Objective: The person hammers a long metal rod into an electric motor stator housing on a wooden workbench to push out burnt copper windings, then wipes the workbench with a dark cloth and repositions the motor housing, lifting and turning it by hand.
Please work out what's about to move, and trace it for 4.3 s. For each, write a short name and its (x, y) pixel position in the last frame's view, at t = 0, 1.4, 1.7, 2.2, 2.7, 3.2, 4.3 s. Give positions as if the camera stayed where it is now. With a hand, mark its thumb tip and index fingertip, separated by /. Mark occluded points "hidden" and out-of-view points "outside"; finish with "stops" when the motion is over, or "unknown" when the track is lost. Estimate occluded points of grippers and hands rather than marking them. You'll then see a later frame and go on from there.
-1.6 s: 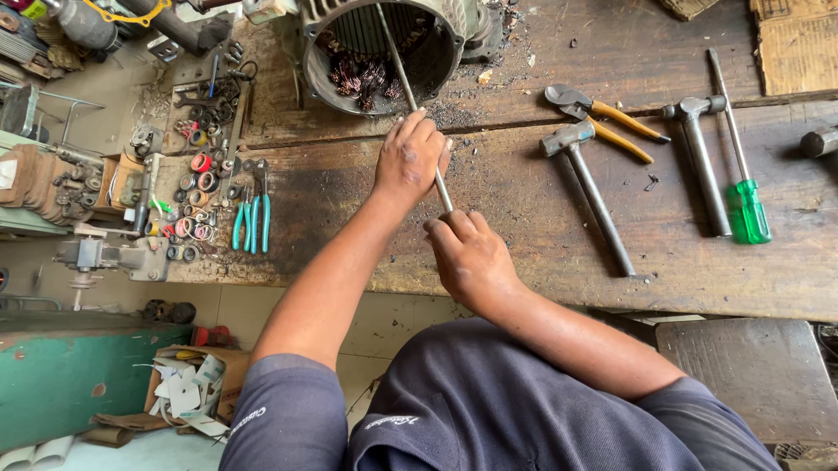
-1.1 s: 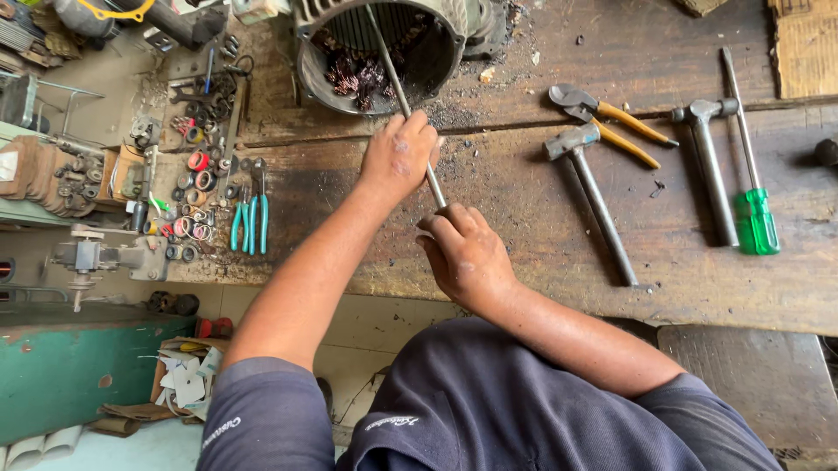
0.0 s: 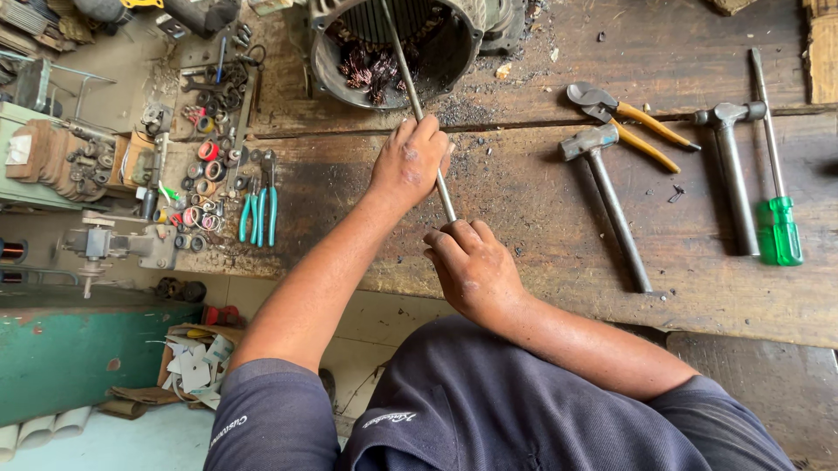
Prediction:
long metal rod: (418, 113) (396, 107) (404, 114) (400, 116) (406, 115) stops
left hand: (446, 153)/(436, 151) (432, 135)/(423, 136) (438, 142)/(432, 141) (433, 147)/(426, 145) (437, 149)/(427, 150) (437, 149)/(427, 151) (459, 177)/(437, 152)
right hand: (432, 256)/(429, 237) (399, 239)/(402, 220) (406, 246)/(406, 231) (404, 252)/(407, 236) (408, 252)/(406, 238) (411, 254)/(407, 242) (407, 227)/(411, 210)

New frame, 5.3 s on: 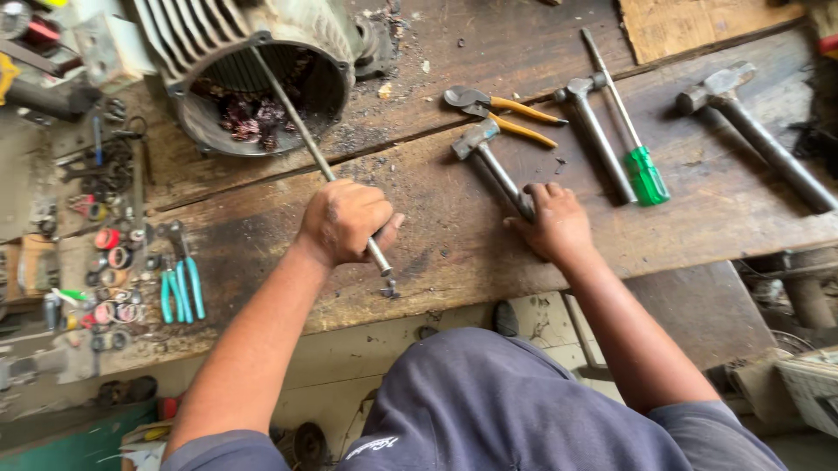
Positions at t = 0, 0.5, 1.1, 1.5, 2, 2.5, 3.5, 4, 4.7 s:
long metal rod: (322, 164) (320, 162) (311, 153) (314, 147) (326, 141) (329, 153) (328, 154) (329, 151) (320, 160)
grey steel sledge hammer: (500, 174) (493, 169) (467, 316) (430, 295) (564, 461) (422, 312) (509, 436) (471, 387) (482, 450)
left hand: (394, 217)/(371, 224) (395, 209)/(371, 218) (384, 189)/(360, 197) (386, 177)/(363, 188) (393, 170)/(369, 181) (378, 170)/(354, 170) (375, 171)/(356, 172) (371, 154)/(342, 161) (363, 160)/(340, 164)
right hand: (511, 222)/(530, 190) (500, 200)/(512, 209) (451, 354)/(429, 330) (418, 333)/(401, 322) outside/(494, 419) (400, 342)/(388, 319) (460, 440)/(446, 403) (420, 396)/(408, 365) (430, 347)/(418, 340)

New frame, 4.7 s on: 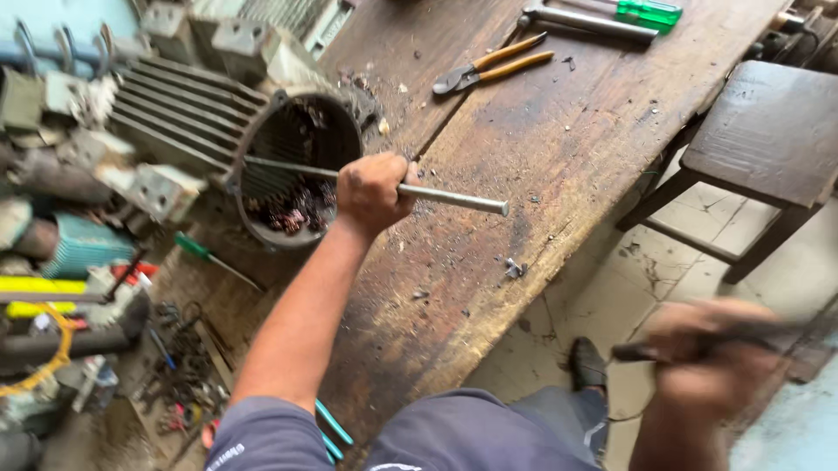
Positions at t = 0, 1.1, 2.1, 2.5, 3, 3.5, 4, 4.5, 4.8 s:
grey steel sledge hammer: (746, 340) (557, 265) (596, 276) (498, 274) (570, 276) (761, 325) (547, 250) (747, 294) (702, 317)
left hand: (411, 155)/(391, 179) (393, 155)/(376, 185) (387, 156)/(372, 178) (401, 162)/(386, 188) (416, 172)/(386, 182) (397, 158)/(384, 179) (390, 153)/(381, 177) (386, 151)/(378, 173) (402, 153)/(391, 172)
right hand: (592, 288)/(573, 295) (563, 308)/(529, 305) (594, 319)/(556, 302) (528, 311)/(516, 317) (589, 313)/(555, 314) (706, 341)/(632, 327) (569, 286)/(533, 300) (645, 293)/(625, 291) (638, 337)/(598, 312)

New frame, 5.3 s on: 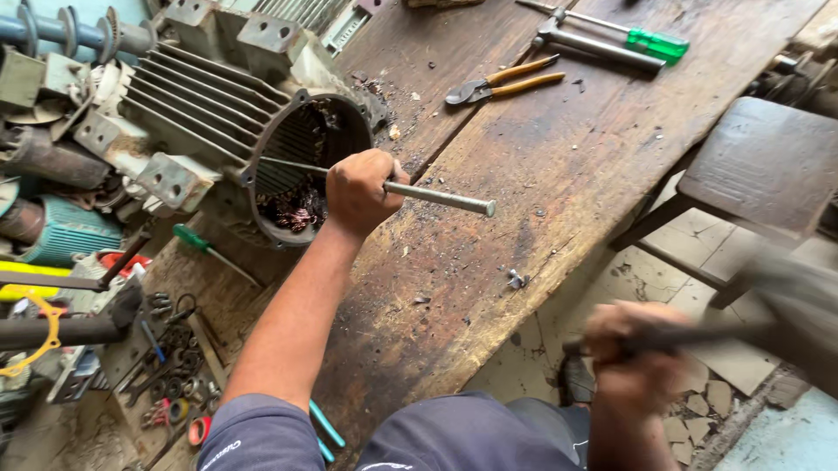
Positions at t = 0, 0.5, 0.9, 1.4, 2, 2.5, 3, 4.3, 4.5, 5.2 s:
long metal rod: (376, 184) (367, 176) (369, 168) (362, 153) (371, 166) (366, 164) (380, 201) stops
grey steel sledge hammer: (720, 334) (511, 262) (561, 247) (723, 299) (522, 235) (724, 329) (659, 291) (514, 285) (674, 342) (679, 354)
left hand: (399, 162)/(386, 178) (394, 156)/(383, 170) (398, 148)/(385, 168) (384, 133)/(371, 148) (390, 144)/(383, 160) (383, 140)/(373, 154) (412, 185)/(402, 198) (419, 189)/(406, 204) (418, 192)/(408, 204) (409, 188)/(400, 200)
right hand: (632, 329)/(596, 309) (525, 307)/(528, 312) (530, 285)/(528, 299) (629, 320)/(586, 301) (541, 281)/(534, 281) (573, 284)/(551, 291) (628, 338)/(587, 322) (538, 324)/(518, 339) (632, 367)/(582, 352) (605, 355)/(567, 350)

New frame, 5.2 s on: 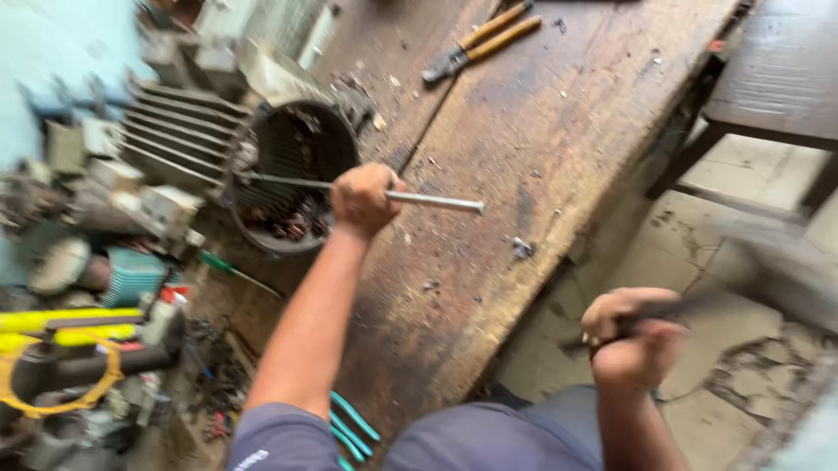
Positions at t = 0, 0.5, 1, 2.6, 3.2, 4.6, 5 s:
long metal rod: (363, 191) (360, 187) (360, 188) (367, 188) (364, 199) (369, 235) (373, 218)
grey steel sledge hammer: (714, 298) (660, 275) (505, 247) (722, 298) (548, 256) (576, 73) (576, 73)
large dark sledge hammer: outside outside outside outside outside outside (381, 196)
left hand: (395, 175)/(388, 188) (389, 166)/(385, 185) (389, 169)/(382, 182) (401, 162)/(393, 172) (408, 179)/(398, 191) (408, 221)/(392, 219) (415, 208)/(402, 210)
right hand: (628, 313)/(588, 313) (630, 309)/(588, 303) (519, 288)/(519, 304) (638, 302)/(610, 292) (552, 281)/(535, 289) outside (531, 218)/(535, 218)

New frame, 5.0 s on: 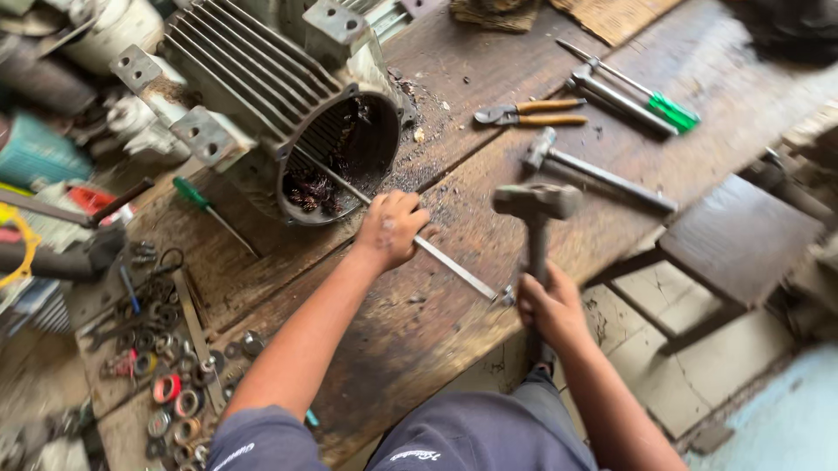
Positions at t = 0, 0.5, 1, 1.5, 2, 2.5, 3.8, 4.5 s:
long metal rod: (394, 221) (401, 225) (393, 189) (395, 192) (389, 192) stops
large dark sledge hammer: (536, 249) (511, 265) (567, 332) (522, 318) (519, 317) (657, 440) (605, 371) (628, 439)
left hand: (436, 228)/(422, 224) (479, 258)/(465, 260) (470, 198)/(447, 212) (468, 211)/(447, 219) (452, 205)/(438, 215) (449, 212)/(438, 215) stops
right hand: (530, 276)/(531, 277) (509, 262)/(507, 273) (564, 336)/(531, 325) (525, 324)/(481, 317) (522, 350)/(506, 340) (598, 411)/(552, 374) (534, 343)/(508, 338) (613, 423)/(578, 385)

